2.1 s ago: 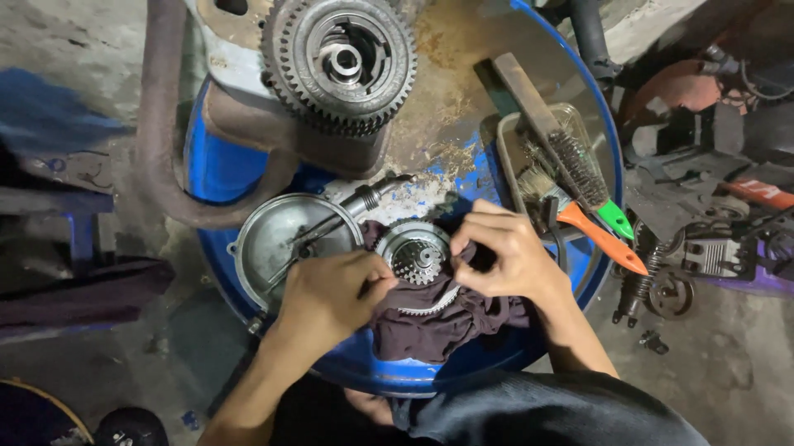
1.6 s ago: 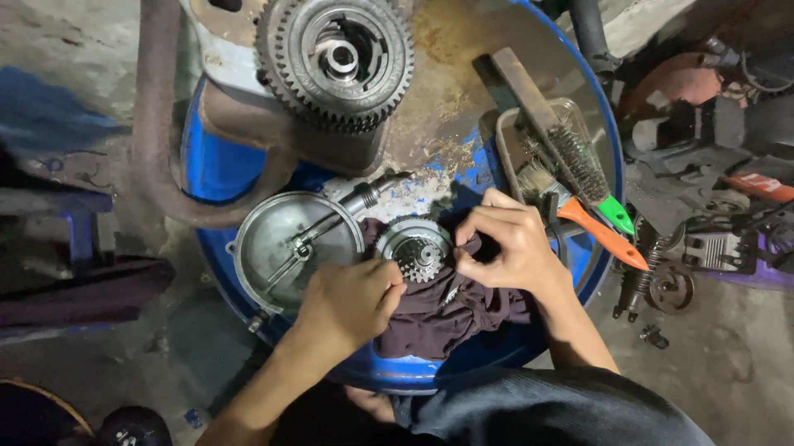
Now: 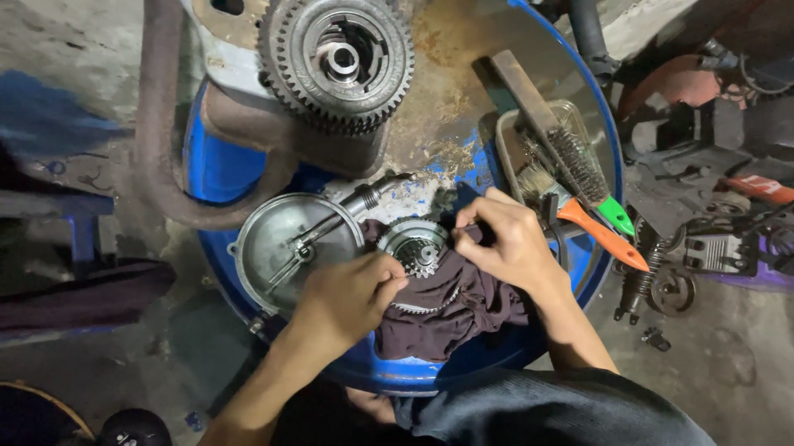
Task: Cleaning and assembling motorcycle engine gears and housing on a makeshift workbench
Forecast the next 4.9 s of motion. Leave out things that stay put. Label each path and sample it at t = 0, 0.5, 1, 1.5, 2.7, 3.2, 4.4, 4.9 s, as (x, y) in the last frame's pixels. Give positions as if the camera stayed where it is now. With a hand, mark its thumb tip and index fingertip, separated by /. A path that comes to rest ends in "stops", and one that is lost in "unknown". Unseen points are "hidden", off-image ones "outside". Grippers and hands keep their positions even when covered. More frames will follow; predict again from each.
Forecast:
left hand: (401, 279)/(398, 275) (404, 282)/(400, 279) (384, 270)/(382, 272) (382, 270)/(380, 268) (426, 294)/(411, 303) (417, 306)/(396, 328) (415, 307)/(389, 327) (423, 306)/(398, 325)
right hand: (455, 230)/(460, 226) (454, 227)/(461, 224) (444, 243)/(451, 239) (448, 253)/(451, 245) (448, 244)/(456, 245) (439, 236)/(444, 230) (439, 219)/(444, 222) (445, 212)/(451, 220)

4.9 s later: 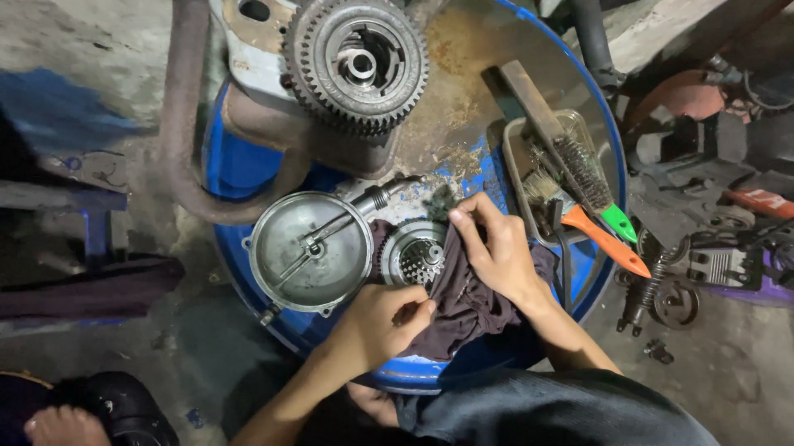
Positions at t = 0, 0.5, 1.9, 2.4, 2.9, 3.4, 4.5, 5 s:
dark purple rag: (469, 305) (480, 299) (455, 316) stops
left hand: (432, 304)/(407, 322) (449, 320)/(436, 332) (382, 257)/(369, 284) (394, 266)/(381, 288) (403, 272)/(392, 292) (390, 254)/(384, 270) (405, 263)/(396, 274) (392, 251)/(385, 266)
right hand: (455, 214)/(460, 222) (469, 209)/(477, 231) (440, 230)/(448, 239) (447, 224)/(453, 231) (461, 210)/(464, 219) (449, 226)/(452, 233) (458, 214)/(463, 215) (444, 227)/(450, 226)

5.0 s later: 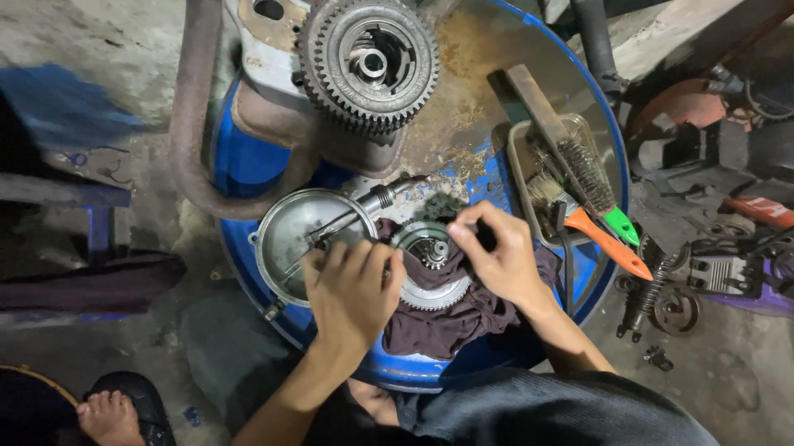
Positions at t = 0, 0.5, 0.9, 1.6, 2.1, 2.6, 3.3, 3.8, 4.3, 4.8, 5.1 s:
dark purple rag: (457, 312) (455, 315) (453, 322) (446, 325) (455, 319) (458, 320) (458, 319) stops
left hand: (394, 249)/(387, 263) (406, 255)/(399, 260) (406, 260)/(408, 258) (394, 250)/(394, 254) (390, 260)/(386, 266) (405, 281)/(398, 283) (416, 277)/(402, 278) (419, 277)/(412, 283) (414, 270)/(409, 274) (415, 278)/(411, 284) (403, 261)/(396, 266)
right hand: (446, 226)/(452, 225) (451, 260)/(457, 215) (421, 265)/(433, 246) (418, 281)/(425, 234) (398, 244)/(436, 286) (412, 297)/(456, 303) (442, 266)/(455, 267) (454, 253)/(457, 250) (459, 248)/(466, 251) (461, 249)/(464, 246) (449, 264)/(453, 258)

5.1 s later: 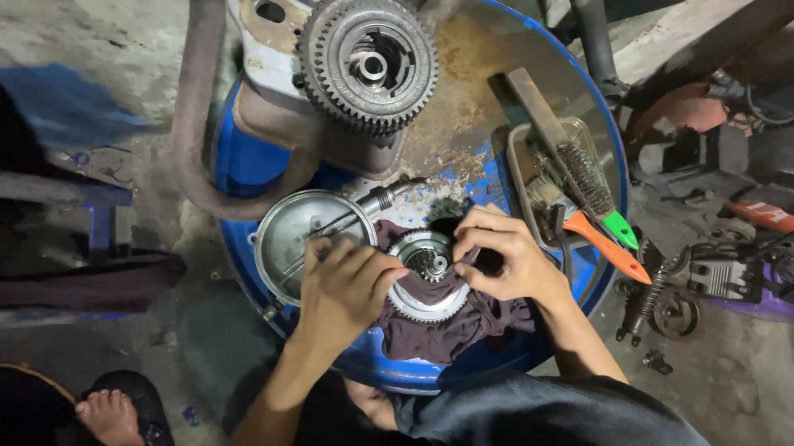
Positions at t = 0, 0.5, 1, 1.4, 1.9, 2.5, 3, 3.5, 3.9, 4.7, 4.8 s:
left hand: (404, 264)/(397, 268) (402, 271)/(396, 273) (403, 264)/(402, 263) (421, 279)/(411, 266) (416, 285)/(408, 286) (399, 279)/(393, 294) (398, 270)/(388, 286) (407, 259)/(409, 259) (411, 261)/(412, 264) (393, 266)/(392, 270) (404, 276)/(402, 279)
right hand: (450, 267)/(454, 262) (452, 267)/(464, 266) (446, 284)/(466, 283) (445, 270)/(450, 273) (448, 247)/(451, 246) (441, 250)/(445, 247) (452, 254)/(455, 253) (451, 255)/(449, 247) (436, 240)/(438, 235) (448, 260)/(453, 263) (453, 240)/(457, 245)

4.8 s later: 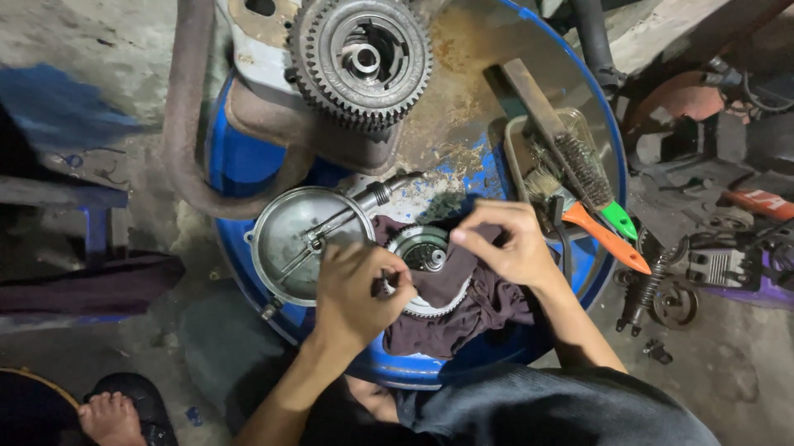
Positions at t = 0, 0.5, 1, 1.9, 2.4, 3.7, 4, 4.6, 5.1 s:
dark purple rag: (462, 307) (466, 304) (460, 309) (456, 307) (457, 307) (461, 311) (464, 309) (478, 302) (461, 303)
left hand: (403, 272)/(401, 274) (412, 280)/(410, 282) (386, 267)/(382, 271) (402, 272)/(397, 276) (400, 262)/(398, 264) (401, 328)/(401, 323) (400, 311)/(392, 304) (432, 341)/(424, 348) (415, 306)/(394, 325)
right hand: (452, 234)/(456, 239) (459, 219)/(462, 223) (441, 245)/(447, 250) (463, 219)/(465, 227) (462, 217)/(463, 224) (453, 262)/(469, 264) (446, 247)/(458, 252) (458, 254)/(462, 247) (448, 238)/(450, 236)

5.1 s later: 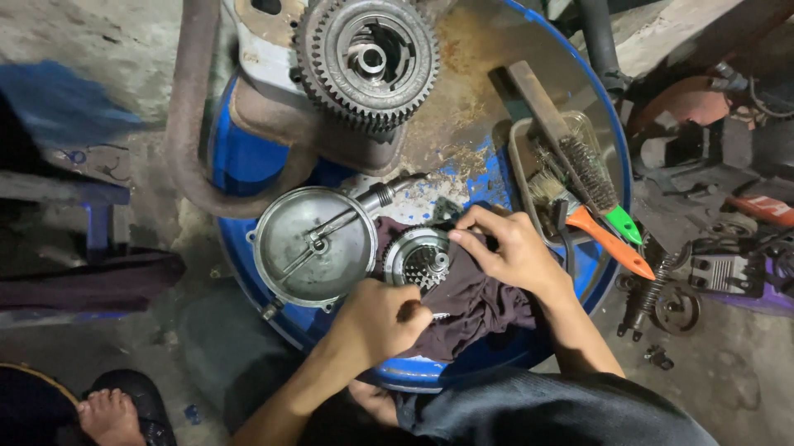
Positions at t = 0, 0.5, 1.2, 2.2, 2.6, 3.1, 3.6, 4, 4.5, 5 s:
left hand: (418, 307)/(396, 325) (391, 271)/(384, 289) (403, 268)/(395, 280) (398, 265)/(390, 270) (398, 262)/(390, 275) (407, 274)/(395, 280) (411, 275)/(396, 284) (410, 279)/(398, 284) (405, 261)/(388, 274) (404, 253)/(393, 269)
right hand: (452, 239)/(454, 237) (447, 251)/(452, 248) (453, 236)/(454, 236) (448, 251)/(445, 241) (438, 240)/(447, 236) (437, 235)/(450, 236) (439, 232)/(457, 237) (430, 236)/(454, 238) stops

